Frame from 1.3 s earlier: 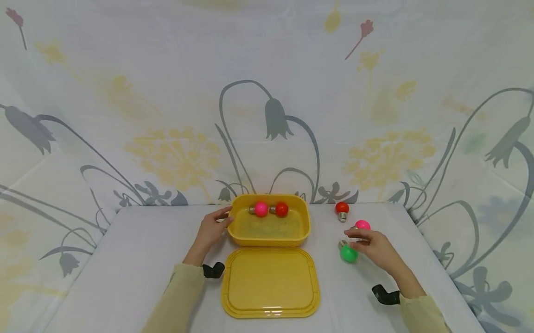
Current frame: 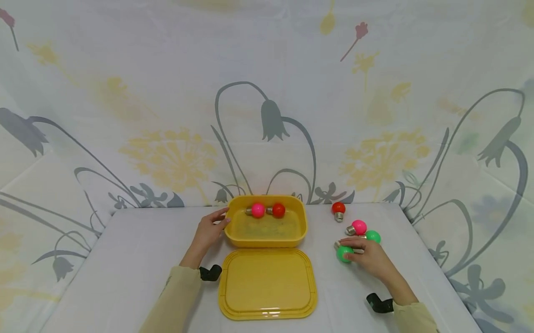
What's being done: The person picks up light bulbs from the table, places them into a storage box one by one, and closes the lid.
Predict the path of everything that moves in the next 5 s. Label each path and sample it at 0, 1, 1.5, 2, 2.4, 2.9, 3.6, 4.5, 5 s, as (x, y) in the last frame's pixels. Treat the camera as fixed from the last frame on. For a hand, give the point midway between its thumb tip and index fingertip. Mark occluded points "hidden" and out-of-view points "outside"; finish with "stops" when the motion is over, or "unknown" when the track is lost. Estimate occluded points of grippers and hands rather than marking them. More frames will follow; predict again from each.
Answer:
green light bulb: (344, 253) (343, 254) (344, 253) (343, 249) (341, 247) (338, 243) (332, 237) (322, 229) (318, 229)
right hand: (342, 248) (341, 249) (342, 250) (341, 245) (339, 244) (337, 240) (332, 234) (321, 225) (317, 226)

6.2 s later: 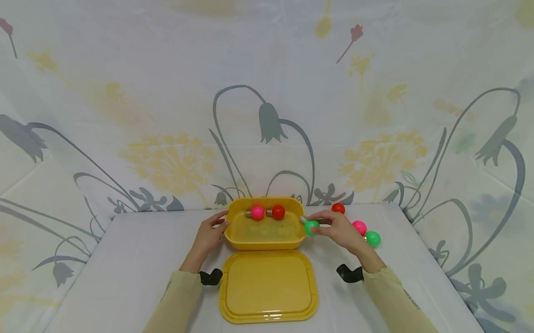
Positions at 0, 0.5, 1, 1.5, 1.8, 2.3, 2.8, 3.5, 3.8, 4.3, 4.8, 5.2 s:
green light bulb: (310, 227) (305, 223) (292, 220) (287, 219) (285, 217) (281, 216) (276, 214) (269, 213) (267, 213) (265, 214) stops
right hand: (310, 224) (305, 221) (293, 217) (287, 217) (285, 216) (281, 214) (277, 212) (269, 211) stops

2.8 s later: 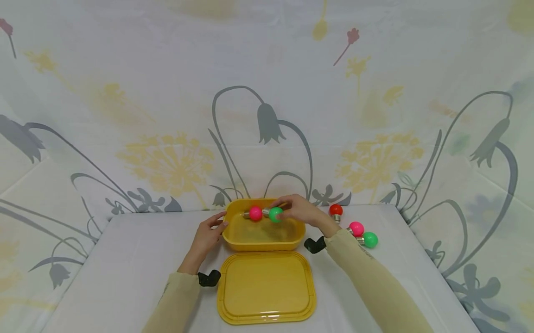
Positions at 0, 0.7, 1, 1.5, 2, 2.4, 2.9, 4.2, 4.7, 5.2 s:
green light bulb: (275, 215) (267, 214) (265, 214) (263, 215) (264, 217) (264, 219) (265, 223) (268, 233) (270, 239) (270, 239)
right hand: (275, 213) (267, 212) (266, 213) (265, 213) (266, 215) (267, 215) (268, 219) (268, 225) (268, 222) (267, 216)

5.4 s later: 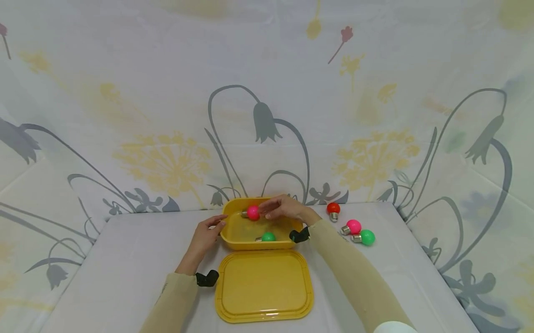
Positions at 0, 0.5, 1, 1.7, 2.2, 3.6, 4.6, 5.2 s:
right hand: (265, 212) (263, 210) (269, 209) (288, 204) (312, 205) (370, 227) (368, 235) (368, 239)

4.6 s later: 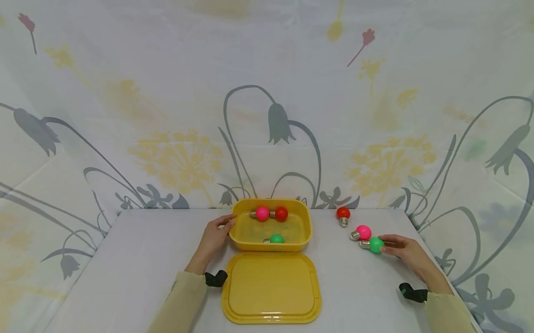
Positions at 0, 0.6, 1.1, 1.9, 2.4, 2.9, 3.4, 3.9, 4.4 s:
green light bulb: (375, 245) (375, 251) (376, 252) (378, 248) (377, 250) (375, 249) (371, 245) (365, 244) (358, 241)
right hand: (379, 242) (379, 246) (379, 248) (381, 244) (379, 245) (378, 244) (374, 240) (370, 240) (362, 237)

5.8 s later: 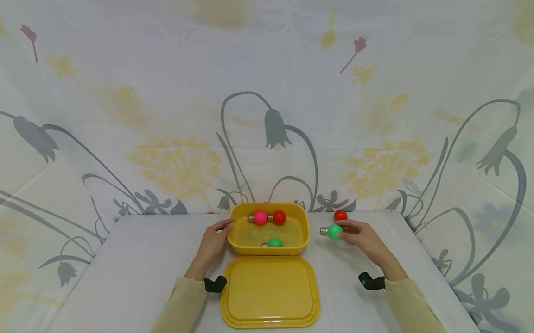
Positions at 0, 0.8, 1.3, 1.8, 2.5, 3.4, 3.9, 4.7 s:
green light bulb: (333, 232) (322, 223) (315, 220) (309, 220) (301, 216) (291, 216) (285, 216) (280, 216)
right hand: (337, 228) (326, 220) (318, 218) (312, 216) (305, 213) (295, 212) (289, 213) (282, 212)

